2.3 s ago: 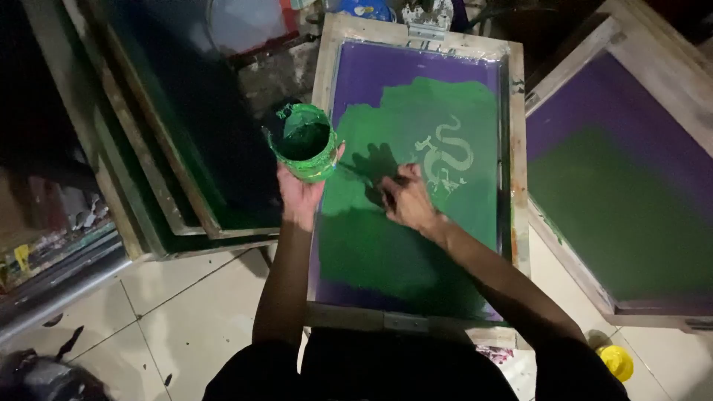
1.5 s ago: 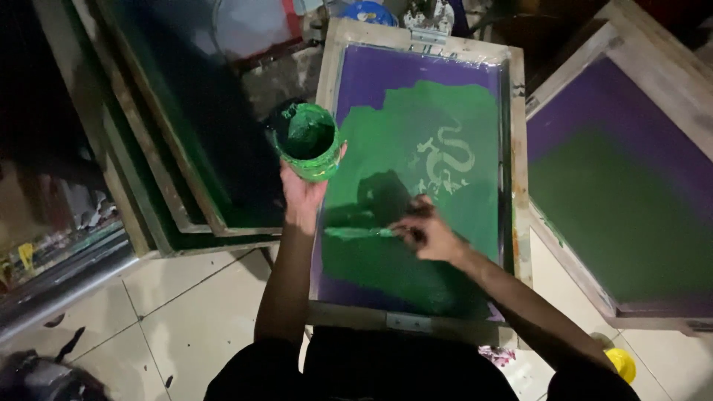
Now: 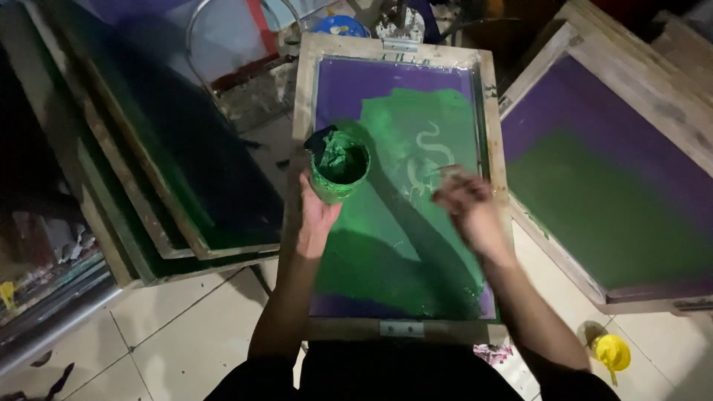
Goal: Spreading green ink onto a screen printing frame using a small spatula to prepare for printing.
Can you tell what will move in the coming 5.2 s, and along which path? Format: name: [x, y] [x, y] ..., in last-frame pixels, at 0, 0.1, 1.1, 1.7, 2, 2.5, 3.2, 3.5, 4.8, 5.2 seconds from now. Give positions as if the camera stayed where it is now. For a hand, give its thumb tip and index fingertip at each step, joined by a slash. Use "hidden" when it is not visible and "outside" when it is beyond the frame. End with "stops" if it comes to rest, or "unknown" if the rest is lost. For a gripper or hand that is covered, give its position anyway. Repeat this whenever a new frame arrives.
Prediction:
green ink jar: [339, 166] [338, 167] [320, 168] [315, 170] [330, 172] [350, 196] [357, 200] stops
small ink-covered spatula: [403, 175] [383, 179] [530, 324] [525, 319] [512, 313] [505, 315] [497, 316] [483, 313] [513, 315] [497, 312]
left hand: [304, 166]/[319, 156] [304, 171]/[316, 161] [304, 178]/[321, 169] [302, 182]/[320, 173] [310, 181]/[327, 171] [328, 204]/[346, 195] [340, 205]/[359, 198] stops
right hand: [437, 184]/[431, 194] [413, 198]/[415, 215] [559, 339]/[551, 328] [545, 332]/[535, 315] [538, 326]/[526, 311] [532, 322]/[516, 313] [531, 336]/[513, 312] [503, 327]/[493, 310] [537, 320]/[525, 312] [526, 326]/[509, 309]

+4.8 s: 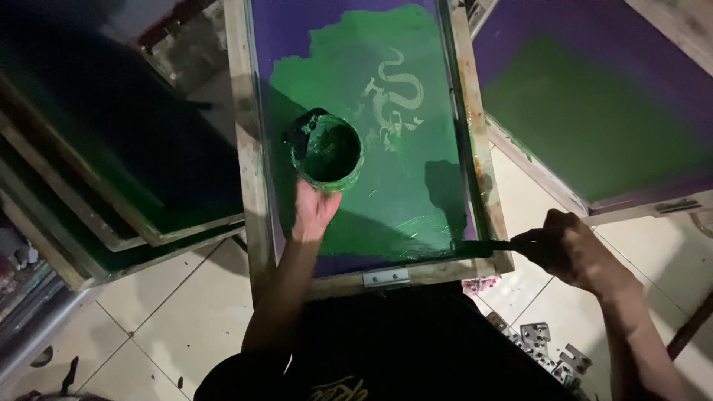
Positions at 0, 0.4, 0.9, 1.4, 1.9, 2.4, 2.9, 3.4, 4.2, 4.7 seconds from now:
green ink jar: [328, 153] [326, 153] [327, 153] [326, 152] [325, 151] [335, 153] [347, 160] [360, 164] [341, 160] [312, 153]
small ink-covered spatula: [499, 246] [482, 247] [469, 247] [452, 253] [430, 255] [457, 172] [418, 160] [461, 166] [412, 182] [485, 219]
left hand: [304, 162]/[325, 150] [307, 161]/[328, 149] [307, 160]/[328, 149] [307, 158]/[328, 145] [308, 157]/[331, 145] [313, 158]/[336, 144] [318, 160]/[342, 145] [327, 154]/[352, 139] [328, 163]/[336, 159] [309, 159]/[314, 152]
right hand: [523, 248]/[511, 242] [512, 256]/[494, 242] [505, 268]/[500, 248] [473, 266]/[477, 268] [460, 273]/[461, 261] [507, 186]/[498, 196] [465, 171]/[446, 168] [520, 185]/[514, 184] [450, 195]/[448, 201] [519, 236]/[512, 217]

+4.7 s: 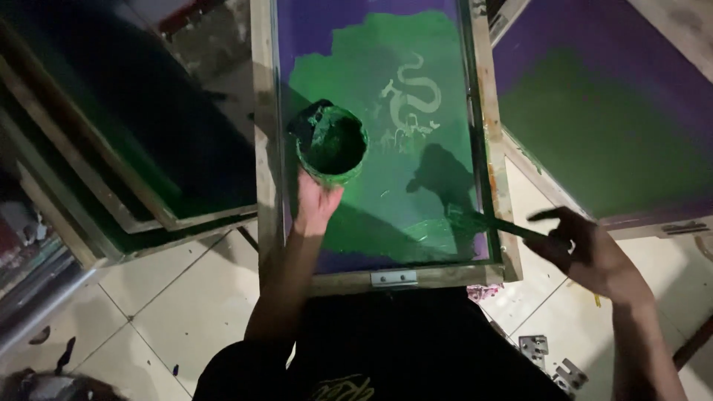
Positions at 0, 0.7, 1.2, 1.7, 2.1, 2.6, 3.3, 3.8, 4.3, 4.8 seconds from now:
green ink jar: [332, 146] [328, 144] [334, 146] [331, 143] [331, 145] [335, 148] [331, 147] [334, 148] [331, 149] [317, 145]
small ink-covered spatula: [498, 225] [499, 228] [466, 222] [476, 217] [488, 232] [446, 230] [476, 239] [455, 240] [412, 245] [463, 257]
left hand: [328, 153]/[335, 145] [322, 152]/[327, 143] [323, 149]/[328, 137] [325, 147]/[330, 135] [326, 148]/[331, 133] [325, 149]/[329, 133] [322, 147]/[326, 129] [322, 149]/[328, 130] [318, 146]/[324, 126] [309, 148]/[315, 127]
right hand: [532, 244]/[526, 224] [530, 245]/[526, 221] [497, 241]/[482, 215] [503, 236]/[493, 216] [519, 250]/[509, 230] [470, 246]/[470, 239] [501, 250]/[502, 243] [480, 257]/[483, 253] [441, 273]/[424, 244] [490, 277]/[479, 249]

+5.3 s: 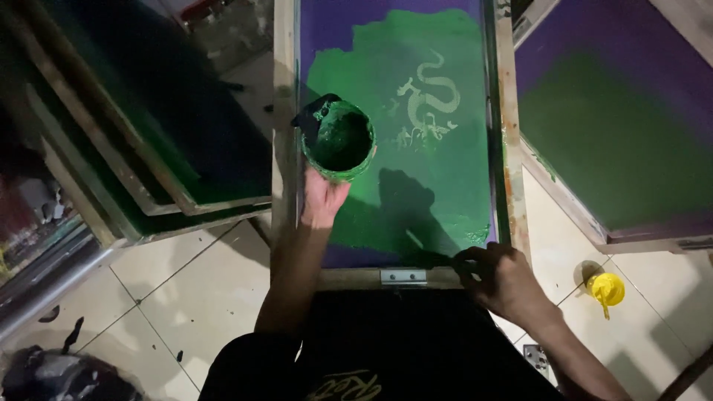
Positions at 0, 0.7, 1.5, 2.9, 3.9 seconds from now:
green ink jar: [337, 140] [338, 141] [337, 139] [321, 138] [324, 137]
small ink-covered spatula: [443, 260] [403, 255] [451, 234] [396, 226] [406, 240]
right hand: [458, 280]/[458, 263] [414, 274]/[415, 261] [469, 252]/[462, 236] [410, 244]/[410, 236] [420, 270]/[426, 258]

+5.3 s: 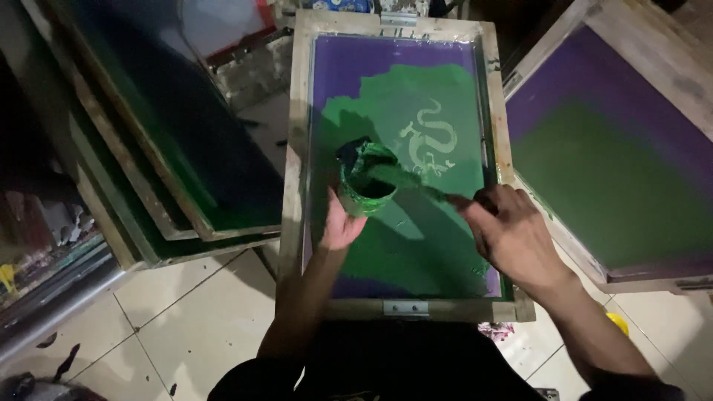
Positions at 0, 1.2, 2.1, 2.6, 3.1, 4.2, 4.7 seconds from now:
green ink jar: [367, 178] [357, 181] [373, 192] [369, 189] [381, 195] [364, 188] [366, 192]
small ink-covered spatula: [423, 188] [440, 199] [429, 171] [416, 178] [419, 183] [418, 202] [456, 200]
left hand: [327, 176]/[356, 159] [331, 184]/[363, 165] [328, 184]/[362, 171] [329, 172]/[357, 155] [341, 167]/[362, 160] [322, 165]/[343, 161] [318, 165]/[341, 154]
right hand: [477, 208]/[459, 207] [472, 218]/[464, 213] [493, 207]/[471, 203] [481, 180]/[457, 196] [446, 201]/[475, 211] [460, 225]/[456, 228] [525, 226]/[508, 215]

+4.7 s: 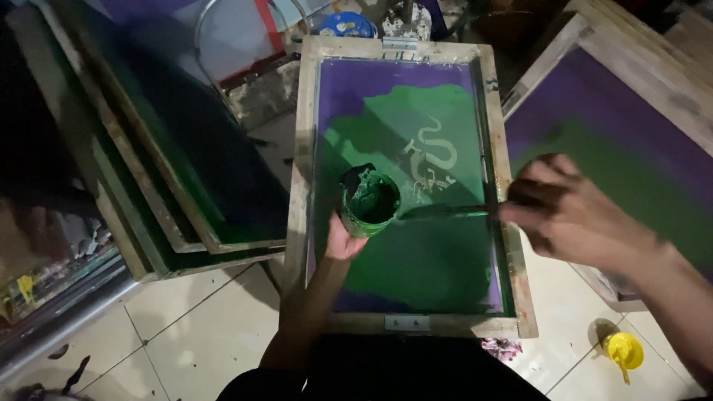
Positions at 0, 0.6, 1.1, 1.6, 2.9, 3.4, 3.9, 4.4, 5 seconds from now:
green ink jar: [370, 204] [345, 164] [336, 162] [309, 167] [315, 169] [336, 173] [346, 177] [349, 173] [322, 167]
small ink-covered spatula: [457, 212] [403, 189] [401, 183] [463, 273] [376, 253] [407, 176] [417, 207] [397, 187] [396, 212]
left hand: [324, 178]/[346, 168] [308, 166]/[329, 150] [306, 164]/[327, 154] [288, 176]/[300, 153] [296, 172]/[310, 154] [305, 171]/[320, 152] [318, 167]/[335, 150] [322, 164]/[341, 148] [290, 173]/[309, 156]
right hand: [525, 237]/[508, 226] [434, 209]/[431, 209] [429, 209]/[436, 202] [495, 296]/[486, 279] [404, 293]/[418, 282] [448, 208]/[450, 206] [462, 229]/[447, 230] [436, 211]/[433, 203] [426, 229]/[424, 222]

